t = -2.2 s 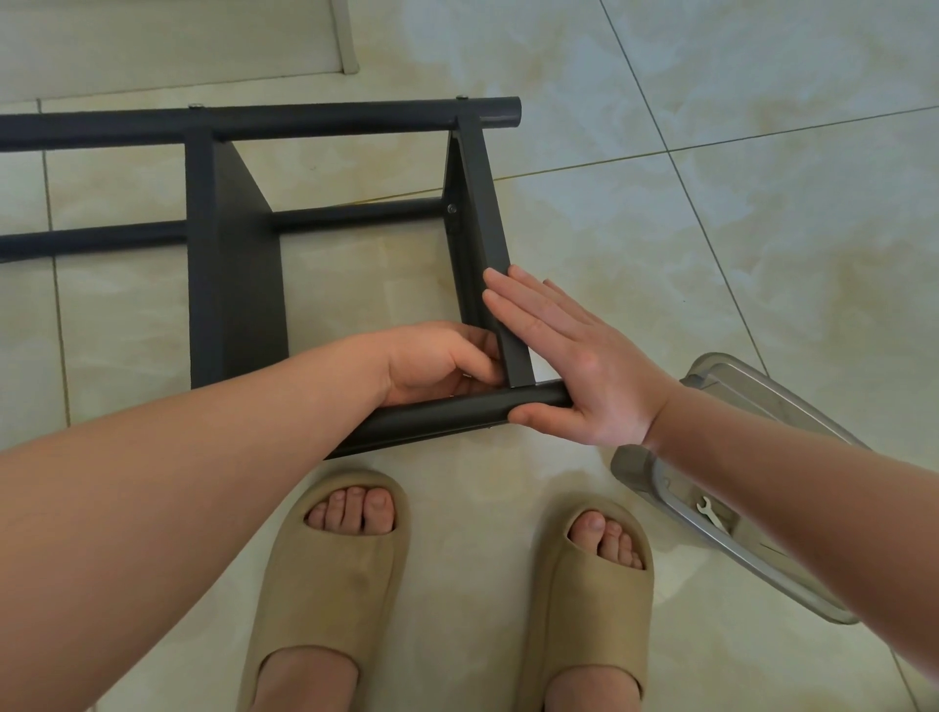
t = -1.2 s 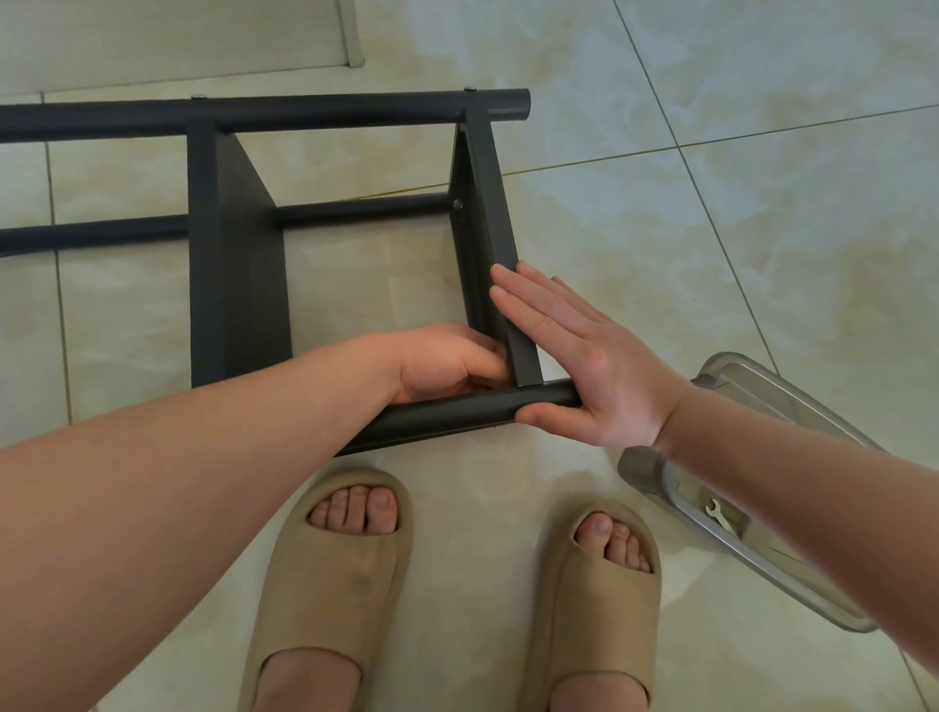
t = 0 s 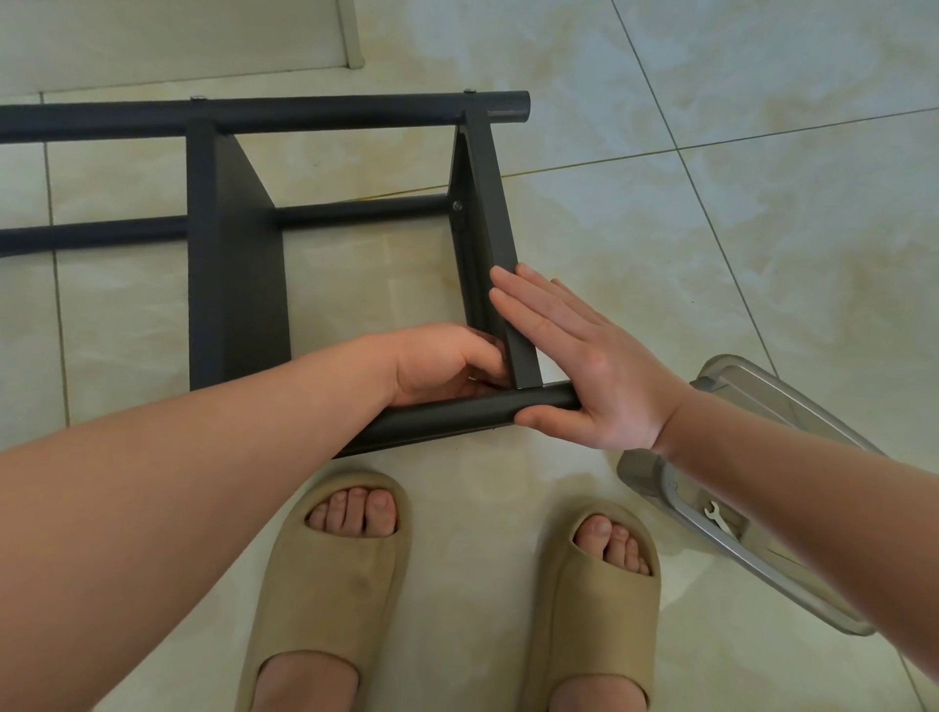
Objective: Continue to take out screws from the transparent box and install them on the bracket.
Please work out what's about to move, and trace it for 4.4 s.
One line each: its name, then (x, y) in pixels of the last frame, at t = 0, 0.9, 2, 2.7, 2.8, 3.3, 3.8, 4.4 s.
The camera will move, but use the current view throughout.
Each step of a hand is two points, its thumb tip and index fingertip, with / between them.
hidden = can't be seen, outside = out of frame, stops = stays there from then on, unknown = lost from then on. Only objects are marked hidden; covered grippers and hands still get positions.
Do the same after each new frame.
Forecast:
left hand: (516, 388)/(531, 389) (513, 390)/(511, 394) (516, 390)/(528, 394) (507, 391)/(526, 394) (507, 388)/(527, 391) (505, 389)/(520, 396) (513, 383)/(525, 393) (509, 391)/(527, 388)

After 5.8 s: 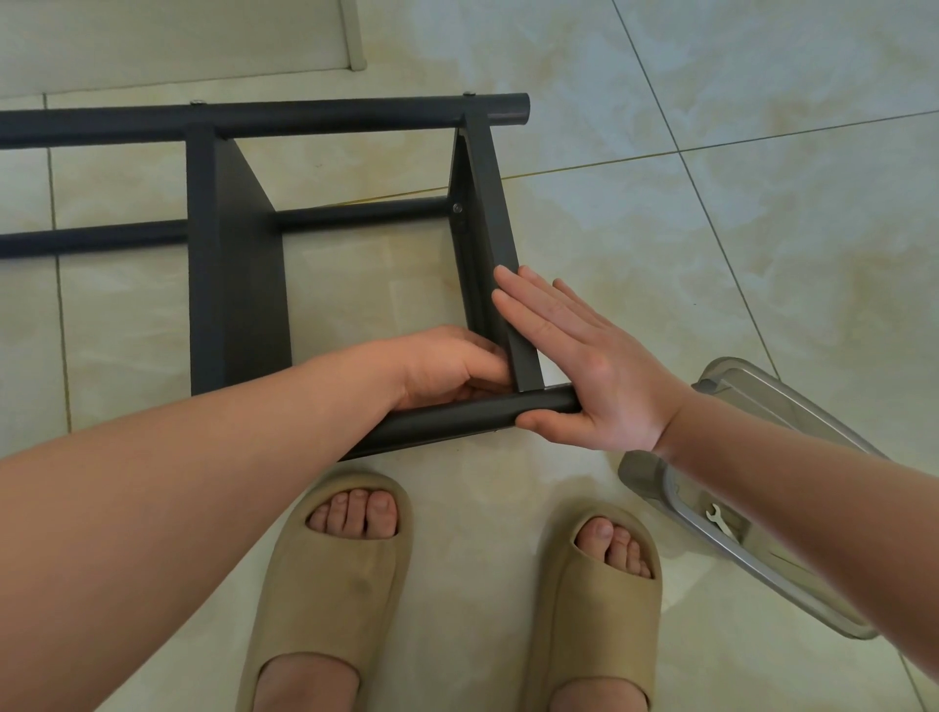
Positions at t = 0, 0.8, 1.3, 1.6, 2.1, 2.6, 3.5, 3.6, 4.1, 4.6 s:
left hand: (518, 393)/(522, 392) (509, 401)/(530, 389) (509, 394)/(524, 392) (508, 395)/(530, 389) (510, 388)/(523, 396) (506, 394)/(534, 391) (504, 390)/(526, 391) (506, 391)/(528, 390) (488, 389)/(516, 372) (764, 439)/(762, 414)
right hand: (511, 404)/(506, 289) (511, 404)/(506, 288) (510, 405)/(505, 290) (510, 405)/(505, 290) (511, 404)/(506, 288) (509, 404)/(505, 288) (509, 404)/(505, 289) (510, 404)/(506, 290) (515, 413)/(501, 291) (781, 478)/(757, 464)

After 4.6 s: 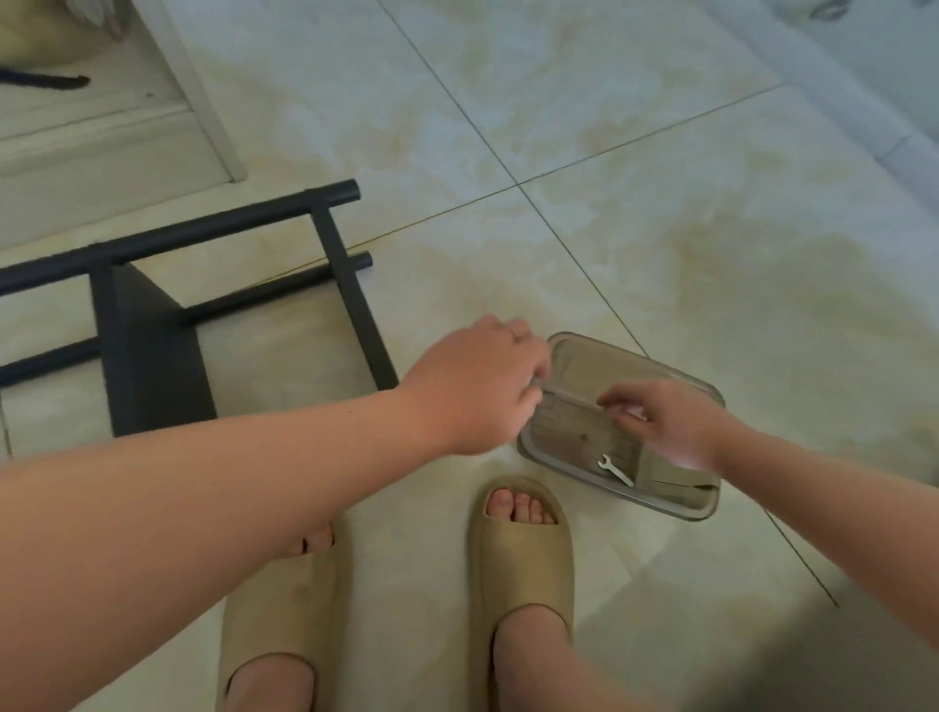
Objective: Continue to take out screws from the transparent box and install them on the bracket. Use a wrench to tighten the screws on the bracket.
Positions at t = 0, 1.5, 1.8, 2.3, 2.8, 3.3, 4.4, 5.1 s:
small silver wrench: (616, 471) (610, 445) (626, 332) hidden outside (239, 385) (239, 524) (264, 469)
black metal shelf rack: (151, 367) (151, 367) (151, 367) (151, 367) (151, 367) (151, 367) (142, 403) (141, 403)
left hand: (541, 380)/(545, 364) (566, 447)/(559, 415) (476, 326)/(466, 293) unknown
right hand: (610, 412)/(598, 408) (611, 438)/(609, 439) (642, 329)/(660, 329) unknown

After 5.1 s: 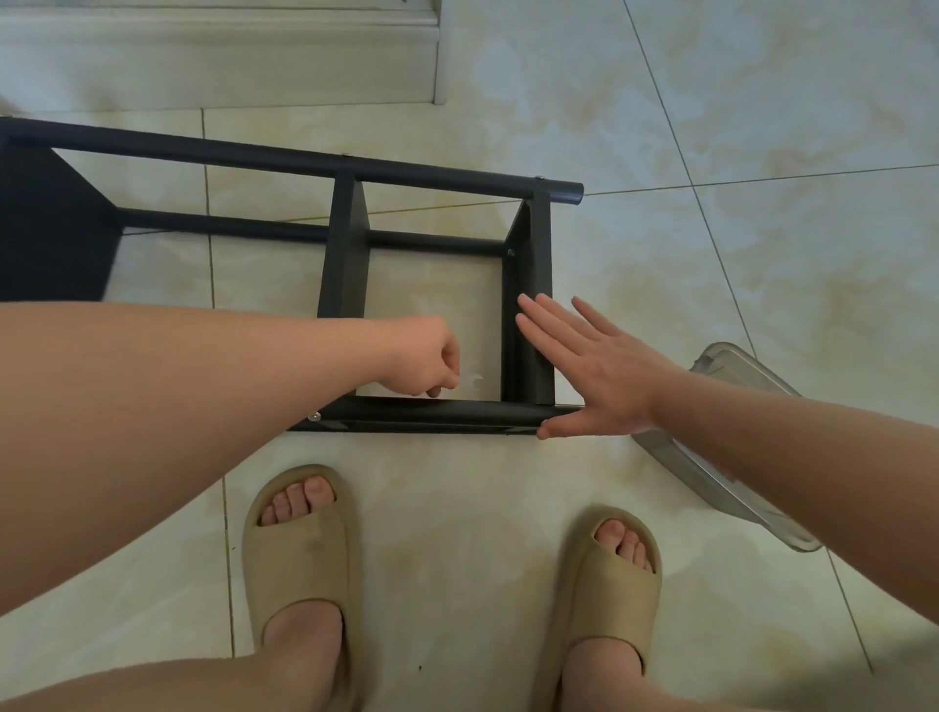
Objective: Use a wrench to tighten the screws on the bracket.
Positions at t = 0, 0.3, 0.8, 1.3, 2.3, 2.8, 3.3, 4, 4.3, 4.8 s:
small silver wrench: (462, 379) (495, 378) (518, 376) (522, 374) (523, 359) (524, 361) (522, 371) (517, 386) (520, 392) (524, 371)
left hand: (457, 376)/(455, 384) (494, 375)/(486, 379) (509, 369)/(516, 371) (522, 362)/(519, 363) (525, 354)/(523, 354) (527, 357)/(525, 359) (513, 365)/(517, 370) (507, 388)/(508, 396) (512, 399)/(511, 406) (520, 368)/(526, 370)

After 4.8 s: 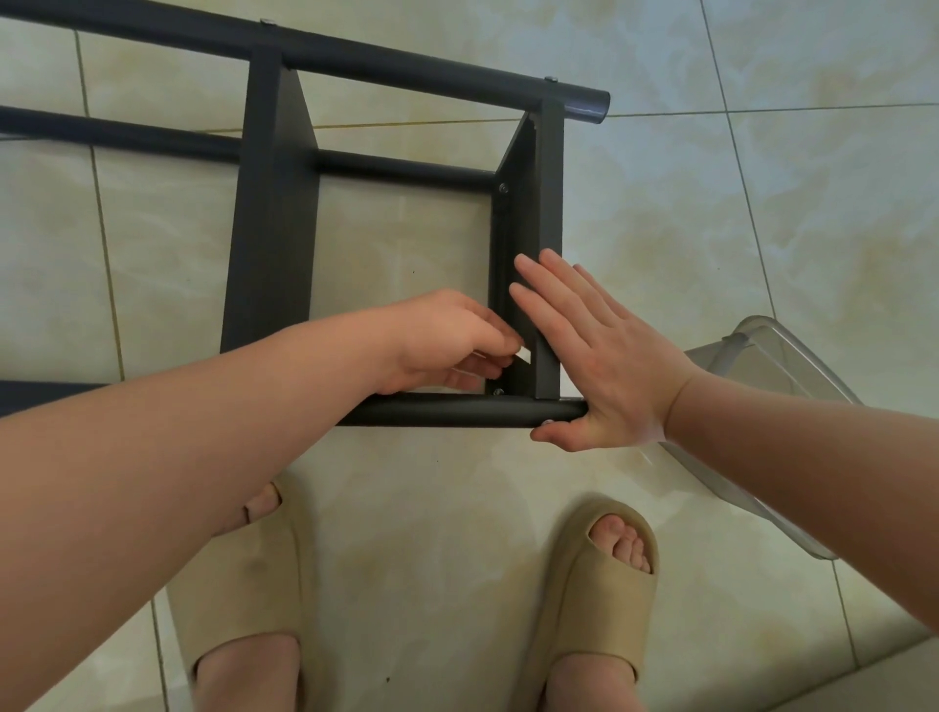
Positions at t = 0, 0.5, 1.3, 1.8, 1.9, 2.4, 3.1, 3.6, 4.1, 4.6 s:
small silver wrench: (521, 352) (519, 334) (522, 335) (521, 341) (520, 342) (513, 356) (516, 378) (518, 345) (517, 334) (519, 333)
left hand: (515, 349)/(523, 352) (525, 333)/(525, 336) (528, 332)/(526, 334) (518, 330)/(519, 340) (515, 331)/(517, 341) (499, 346)/(504, 361) (508, 387)/(509, 395) (522, 344)/(519, 343) (516, 336)/(517, 323) (519, 330)/(520, 328)

